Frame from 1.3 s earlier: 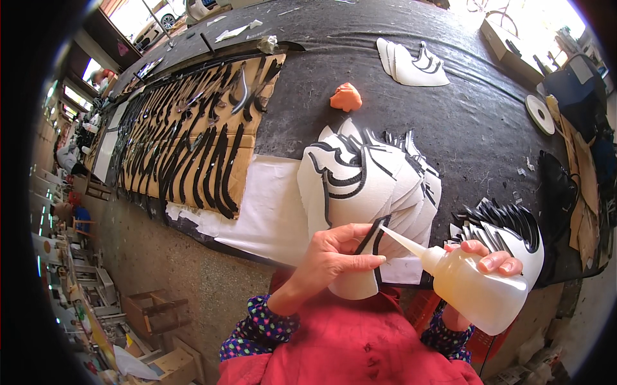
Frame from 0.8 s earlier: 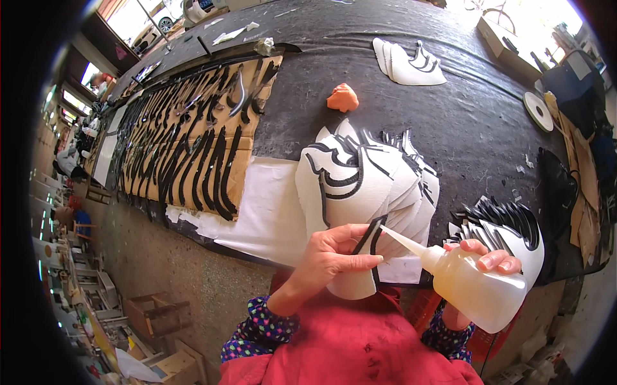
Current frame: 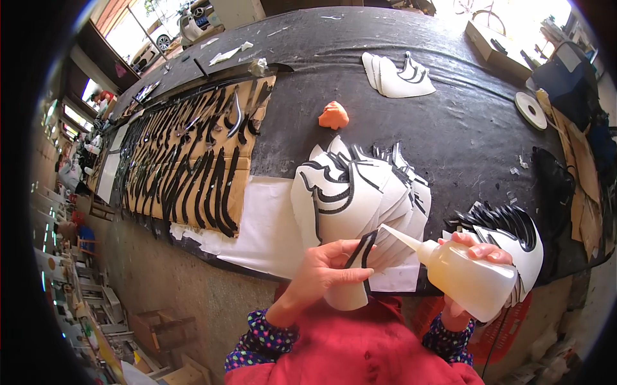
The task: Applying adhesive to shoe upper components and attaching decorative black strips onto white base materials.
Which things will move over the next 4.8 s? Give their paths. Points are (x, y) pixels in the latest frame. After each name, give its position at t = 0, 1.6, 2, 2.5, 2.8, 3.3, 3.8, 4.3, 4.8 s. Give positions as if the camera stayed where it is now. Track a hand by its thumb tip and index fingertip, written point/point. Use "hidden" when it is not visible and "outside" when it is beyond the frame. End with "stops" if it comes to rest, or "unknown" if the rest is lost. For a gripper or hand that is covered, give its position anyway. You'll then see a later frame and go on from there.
translucent glue squeeze bottle: (467, 277) (486, 201) (477, 191) (490, 232) (489, 245) (480, 275) (461, 279) (455, 283) (445, 285)
white shoe upper with black trim: (349, 282) (416, 89) stops
white shoe upper with black trim: (345, 207) (345, 207) (337, 200) (334, 204) (338, 205) (337, 265) (335, 272) stops
left hand: (366, 271)/(368, 240) (410, 97)/(402, 95) (381, 210)/(351, 187) (369, 223)/(348, 179) (370, 221)/(357, 188) (353, 253)/(354, 231) (352, 261)/(356, 233) stops
right hand: (474, 306)/(491, 255) (496, 219)/(500, 186) (501, 227)/(491, 171) (507, 262)/(514, 200) (508, 280)/(514, 216) (480, 340)/(519, 239) (449, 343)/(501, 249) (442, 349)/(487, 255) (428, 345)/(482, 261)

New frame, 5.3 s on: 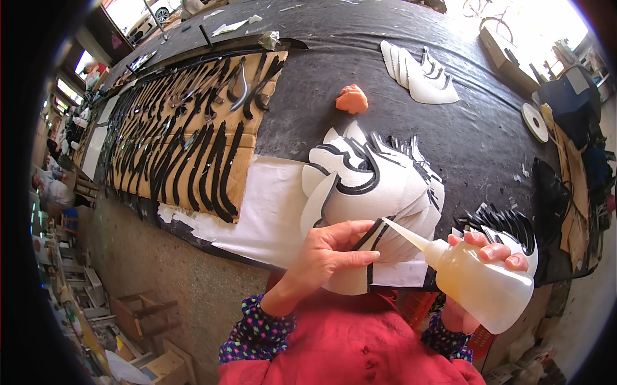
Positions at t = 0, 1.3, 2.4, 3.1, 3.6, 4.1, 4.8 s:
translucent glue squeeze bottle: (480, 283) (482, 283) (479, 281) (472, 289) (476, 287) (505, 185) (497, 200)
white shoe upper with black trim: (351, 268) (347, 268) (350, 270) (353, 273) (357, 271) (362, 40) (388, 49)
left hand: (375, 256)/(379, 225) (367, 255)/(369, 225) (369, 259)/(374, 229) (374, 260)/(377, 231) (374, 260)/(376, 240) (352, 17)/(344, 10) (412, 44)/(402, 36)
right hand: (453, 338)/(514, 262) (453, 336)/(514, 263) (454, 333)/(512, 261) (449, 339)/(504, 268) (459, 328)/(504, 263) (512, 201)/(517, 171) (508, 217)/(505, 189)

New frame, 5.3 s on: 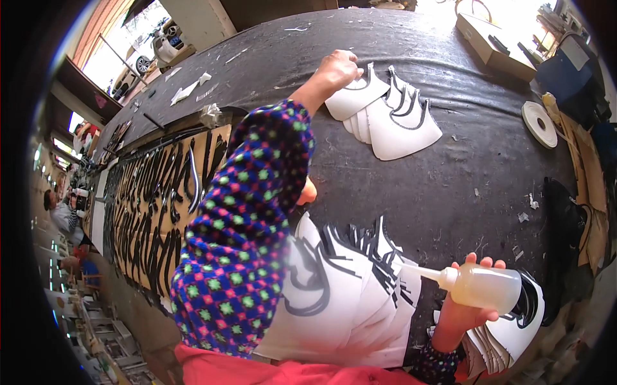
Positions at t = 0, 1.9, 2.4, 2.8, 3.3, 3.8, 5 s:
translucent glue squeeze bottle: (482, 287) (456, 370) outside outside outside outside outside
white shoe upper with black trim: (318, 303) (292, 321) (312, 370) (312, 372) (312, 373) (315, 372) (319, 372)
left hand: (362, 67)/(356, 66) (337, 326)/(325, 317) (329, 365)/(328, 352) (329, 366)/(329, 353) (330, 366)/(331, 352) (334, 364)/(333, 350) (339, 363)/(338, 349)
right hand: (495, 320)/(500, 261) outside/(494, 339) outside outside outside outside outside

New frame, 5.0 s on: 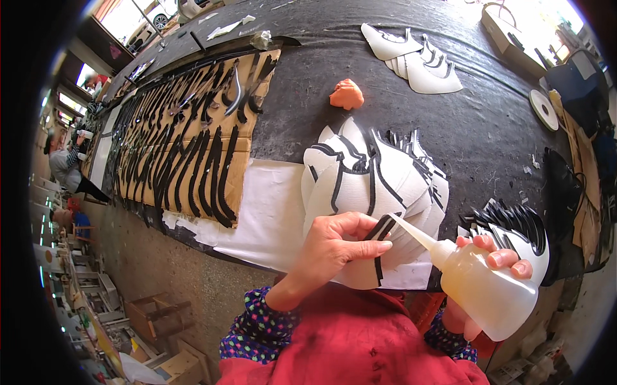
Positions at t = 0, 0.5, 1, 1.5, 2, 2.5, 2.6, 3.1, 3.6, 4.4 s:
translucent glue squeeze bottle: (485, 288) (495, 285) (484, 286) (486, 281) (487, 278) (522, 222) (521, 198) (511, 189) (507, 190) (505, 181)
white shoe upper with black trim: (361, 264) (357, 261) (357, 262) (358, 262) (360, 264) (342, 231) (332, 184) (367, 37) (379, 54) (393, 51)
left hand: (388, 245)/(385, 232) (384, 242)/(381, 232) (385, 241)/(382, 231) (386, 243)/(383, 232) (387, 245)/(386, 234) (361, 201)/(347, 198) (351, 143)/(338, 145) (402, 21)/(388, 19) (418, 49)/(407, 42) (408, 60)/(396, 58)
right hand: (460, 344)/(519, 270) (473, 349)/(525, 264) (467, 341)/(521, 263) (464, 336)/(518, 261) (469, 337)/(519, 256) (527, 249)/(542, 200) (526, 222)/(539, 180) (524, 212)/(521, 179) (522, 212)/(518, 179) (518, 198)/(516, 165)

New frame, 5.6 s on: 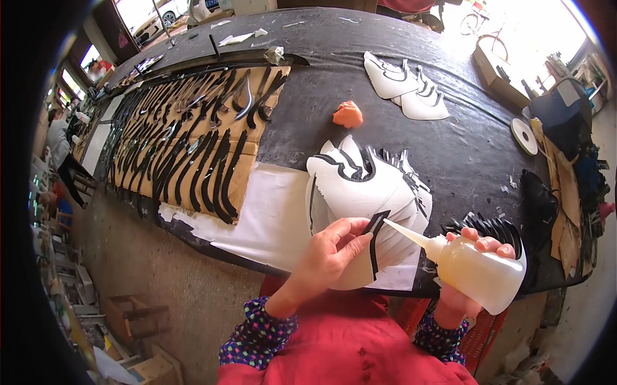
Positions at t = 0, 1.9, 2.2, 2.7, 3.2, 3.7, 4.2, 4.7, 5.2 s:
translucent glue squeeze bottle: (476, 272) (463, 275) (471, 271) (468, 272) (467, 274) (466, 274) (465, 272) (481, 200) (477, 200)
white shoe upper with black trim: (354, 263) (352, 265) (351, 264) (352, 264) (351, 264) (354, 266) (356, 266) (329, 147) (379, 81)
left hand: (367, 239)/(368, 226) (367, 242)/(369, 229) (365, 241)/(367, 228) (364, 239)/(367, 228) (363, 238)/(368, 227) (368, 240)/(372, 228) (371, 243)/(374, 231) (347, 112)/(347, 103) (409, 76)/(402, 66)
right hand: (464, 326)/(501, 249) (484, 294)/(489, 257) (485, 291)/(494, 254) (486, 292)/(492, 253) (483, 296)/(491, 253) (461, 313)/(491, 254) (452, 322)/(487, 251) (484, 216)/(495, 185) (486, 219)/(488, 193)

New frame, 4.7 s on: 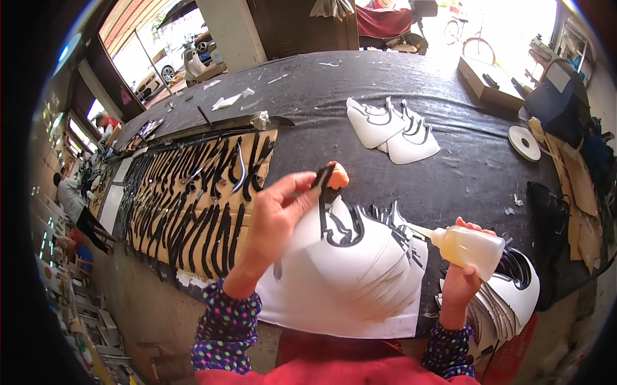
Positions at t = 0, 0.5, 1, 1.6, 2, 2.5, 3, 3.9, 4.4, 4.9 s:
translucent glue squeeze bottle: (469, 248) (471, 243) (470, 243) (482, 273) (495, 298) (490, 296) (464, 321) (454, 331) (455, 328) (460, 329)
white shoe upper with black trim: (304, 229) (365, 128) (380, 130) (372, 136) stops
white shoe upper with black trim: (342, 255) (342, 255) (342, 255) (357, 251) (352, 274) (344, 285) (337, 322) (340, 323) stops
left hand: (315, 193)/(317, 180) (393, 115)/(385, 106) (392, 116)/(389, 108) (381, 259)/(360, 236) (378, 284)/(357, 269) (374, 284)/(378, 233) (359, 325)/(364, 292) (363, 328)/(370, 291) (365, 328)/(374, 291) (368, 326)/(375, 290)
right hand: (470, 269)/(486, 226) (479, 263)/(485, 229) (482, 262)/(483, 227) (492, 298)/(498, 247) (508, 327)/(513, 272) (507, 329)/(510, 270) (476, 347)/(492, 297) (448, 381)/(479, 309) (446, 378)/(479, 310) (451, 377)/(487, 307)

